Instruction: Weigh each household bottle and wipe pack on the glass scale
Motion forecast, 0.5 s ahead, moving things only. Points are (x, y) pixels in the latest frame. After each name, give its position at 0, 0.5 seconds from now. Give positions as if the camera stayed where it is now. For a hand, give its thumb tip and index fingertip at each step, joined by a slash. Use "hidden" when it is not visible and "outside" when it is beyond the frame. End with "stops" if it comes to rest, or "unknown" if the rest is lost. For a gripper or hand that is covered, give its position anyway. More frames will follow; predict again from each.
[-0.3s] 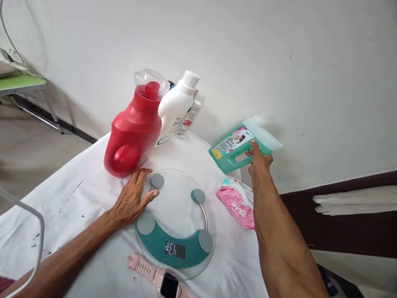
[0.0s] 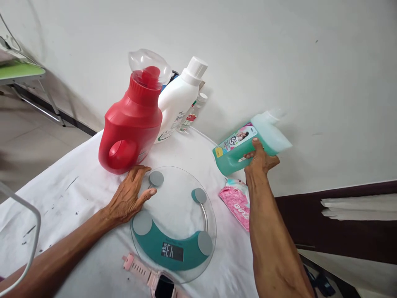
green cleaner bottle: (248, 146) (267, 148)
right hand: (251, 139)/(257, 147) (290, 159)/(280, 168)

